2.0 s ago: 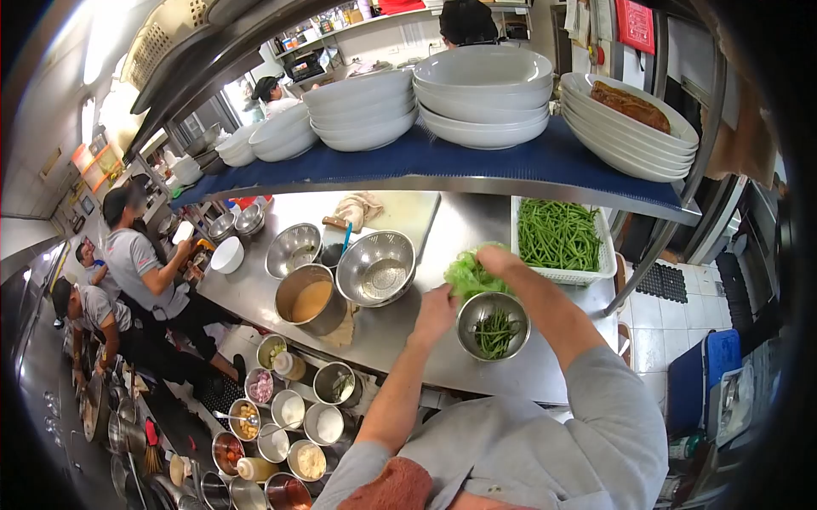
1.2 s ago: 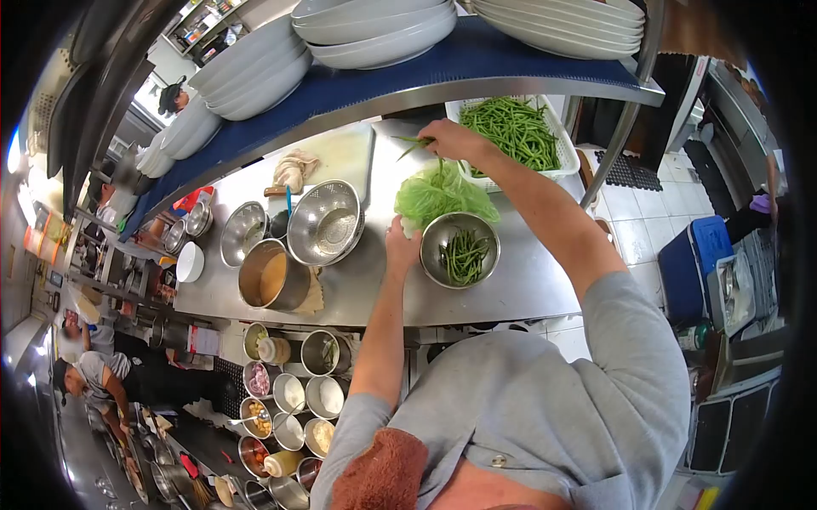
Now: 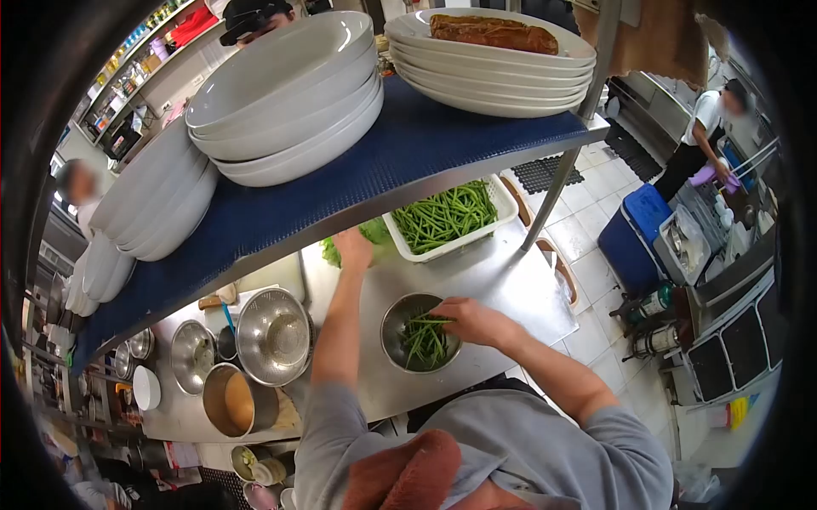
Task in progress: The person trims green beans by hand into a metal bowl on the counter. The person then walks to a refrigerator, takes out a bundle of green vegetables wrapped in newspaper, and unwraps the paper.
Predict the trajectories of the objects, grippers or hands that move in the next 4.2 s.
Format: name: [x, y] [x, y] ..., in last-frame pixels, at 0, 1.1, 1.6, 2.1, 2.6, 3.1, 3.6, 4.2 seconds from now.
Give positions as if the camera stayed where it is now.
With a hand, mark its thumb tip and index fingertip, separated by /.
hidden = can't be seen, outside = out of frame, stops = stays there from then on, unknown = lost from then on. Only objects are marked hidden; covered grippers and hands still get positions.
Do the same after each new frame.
small metal bowl of green beans: [420, 333] [454, 357] stops
left hand: [359, 233]/[352, 216] [441, 370]/[430, 356] [451, 353]/[450, 343] [440, 367]/[436, 369] [433, 356]/[440, 371] [393, 359]/[404, 376] [431, 357]/[430, 350] [430, 346]/[435, 342]
right hand: [447, 328]/[432, 314] [462, 338]/[449, 334] [474, 344]/[471, 342] [471, 323]/[467, 328] [453, 367]/[455, 369] [446, 357]/[444, 351] [451, 341]/[444, 336] [447, 357]/[444, 348]

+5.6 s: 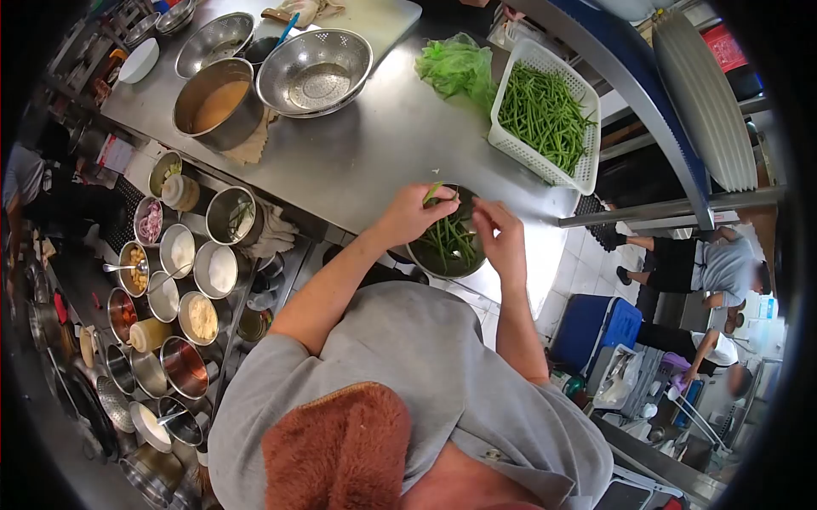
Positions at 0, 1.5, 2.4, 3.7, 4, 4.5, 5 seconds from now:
handful of trimmed green beans: [433, 194] hidden [431, 204] [446, 213] [442, 210] [435, 213] [420, 201]
left hand: [453, 205]/[453, 200] [457, 238]/[462, 229] [447, 203]/[447, 208] [465, 213]/[469, 208] [466, 212]/[469, 212] [453, 206]/[460, 203] [436, 195]/[446, 199]
right hand: [479, 217]/[477, 200] [487, 232]/[487, 231] [470, 238]/[465, 239] [460, 224]/[459, 222] [474, 217]/[476, 221] [467, 228]/[460, 233] [465, 232]/[455, 235]

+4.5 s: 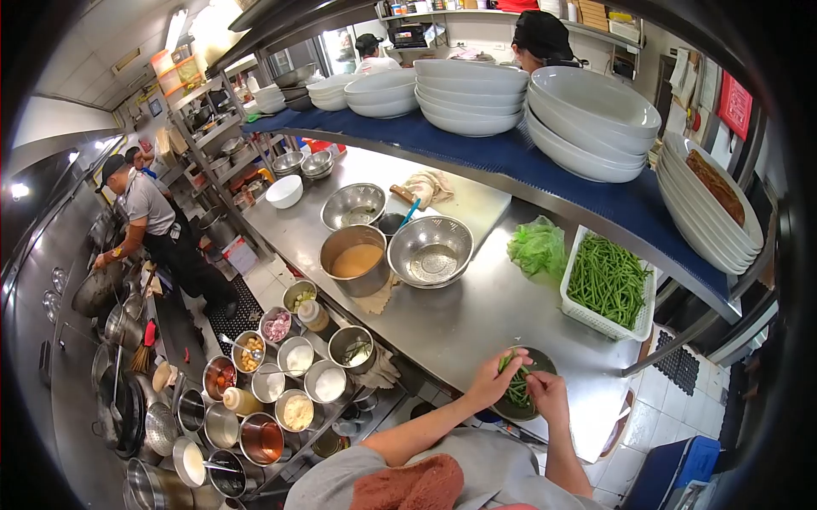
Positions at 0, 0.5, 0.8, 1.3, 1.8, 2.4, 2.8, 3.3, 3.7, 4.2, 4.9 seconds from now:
handful of trimmed green beans: [506, 363] [496, 354] [516, 369] [518, 384] [516, 366] [486, 359] [519, 372] [531, 378] [518, 367] [502, 365] [497, 367]
left hand: [518, 358]/[525, 357] [507, 350]/[515, 354] [520, 366]/[518, 361] [522, 389]/[520, 382] [524, 373]/[520, 368] [493, 338]/[496, 357] [521, 380]/[524, 368] [524, 383]/[529, 376] [524, 373]/[520, 371] [514, 367]/[508, 372] [510, 362]/[506, 374]
right hand: [531, 378]/[526, 382] [529, 380]/[521, 383] [542, 370]/[541, 362] [533, 387]/[532, 386] [532, 365]/[524, 369] [508, 383]/[505, 380] [532, 370]/[531, 363] [547, 372]/[541, 373] [529, 376]/[527, 377] [527, 382]/[527, 390] [512, 393]/[512, 379]

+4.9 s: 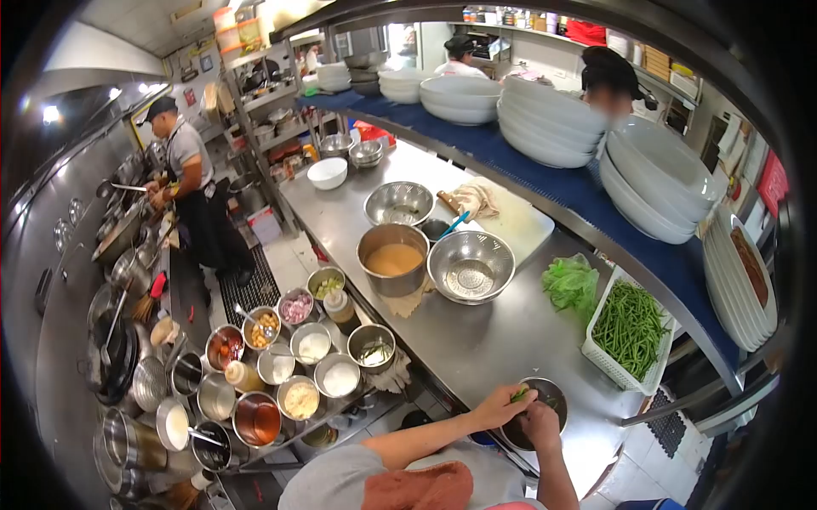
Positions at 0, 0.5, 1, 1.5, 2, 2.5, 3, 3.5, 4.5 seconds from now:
handful of trimmed green beans: [520, 395] [540, 412] [537, 416] [528, 397] [520, 393] [516, 391] [535, 405] [524, 390] [533, 414]
left hand: [534, 393]/[526, 403] [534, 418]/[544, 405] [532, 421]/[541, 414] [541, 398]/[546, 399] [535, 389]/[535, 398] [531, 389]/[521, 401] [543, 411]/[544, 405] [537, 391]/[541, 392] [529, 418]/[531, 412]
right hand: [521, 421]/[524, 409] [550, 413]/[552, 408] [571, 415]/[567, 415] [549, 414]/[543, 416] [513, 429]/[516, 419] [526, 418]/[530, 411] [546, 408]/[551, 406] [548, 415]/[545, 412] [544, 417]/[540, 421]

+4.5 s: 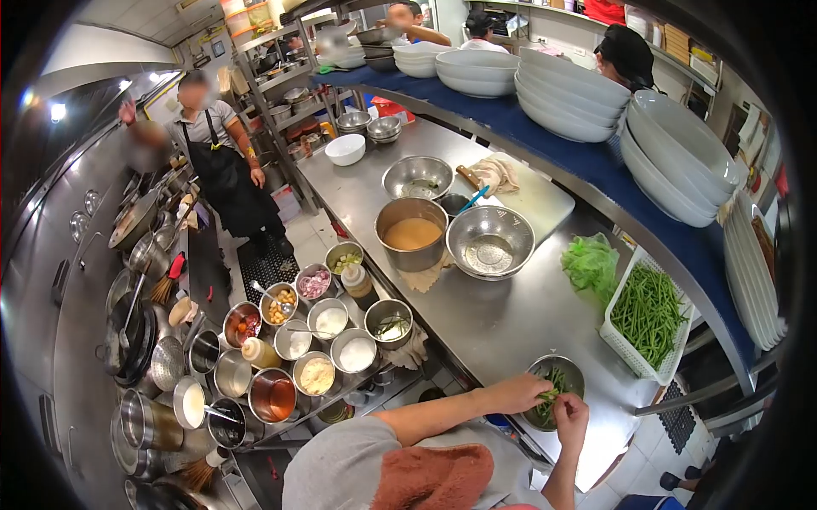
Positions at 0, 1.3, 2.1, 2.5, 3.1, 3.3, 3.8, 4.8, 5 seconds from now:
handful of trimmed green beans: [548, 397] [557, 388] [555, 391] [545, 370] [543, 362] [539, 365] [260, 318] [565, 392] [559, 395]
left hand: [544, 401]/[546, 394] [560, 394]/[564, 383] [559, 396]/[560, 390] [553, 374]/[555, 380] [555, 365]/[557, 373] [551, 366]/[552, 371] [238, 282]/[184, 252] [559, 399]/[571, 389] [553, 392]/[567, 387]
right hand: [558, 401]/[554, 404] [576, 394]/[578, 393] [571, 392]/[568, 394] [552, 397]/[549, 395] [567, 385]/[563, 382] [570, 378]/[570, 376] [557, 377]/[561, 370] [588, 393]/[588, 387] [584, 398]/[586, 396]

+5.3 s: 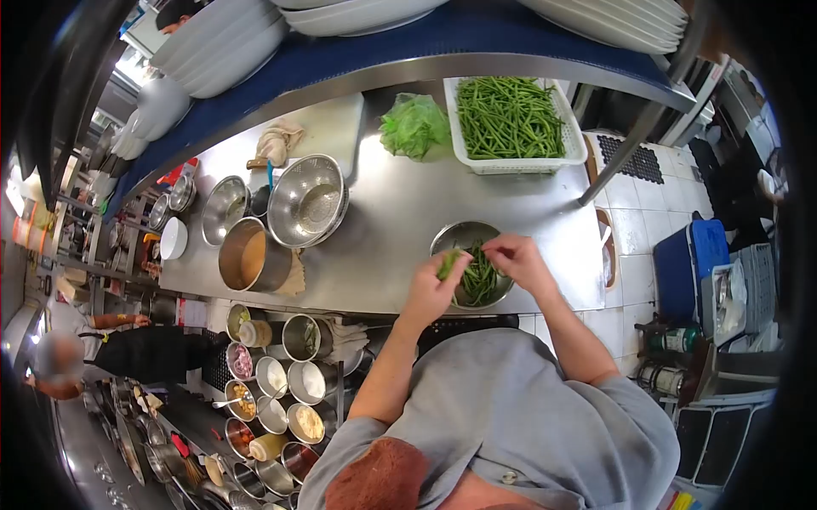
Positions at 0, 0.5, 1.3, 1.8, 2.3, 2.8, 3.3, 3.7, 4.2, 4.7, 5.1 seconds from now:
handful of trimmed green beans: [448, 264] [426, 265] [420, 294] [468, 267] [461, 264] [426, 262] [408, 260] [491, 114] hidden hidden hidden
left hand: [466, 263]/[467, 258] [439, 255]/[446, 256] [413, 266]/[423, 278] [470, 270]/[468, 253] [463, 265]/[459, 255] [435, 251]/[444, 251] [403, 235]/[414, 240] [476, 107]/[471, 112] [390, 311]/[390, 307] [450, 330]/[436, 309] [441, 337]/[427, 308]
right hand: [491, 259]/[486, 250] [483, 266]/[481, 272] [460, 248]/[461, 250] [484, 250]/[486, 249] [501, 246]/[501, 242] [473, 273]/[471, 276] [496, 256]/[485, 248] [515, 270]/[505, 261] [564, 248]/[555, 250] [536, 251]/[526, 252] [447, 262]/[453, 257]

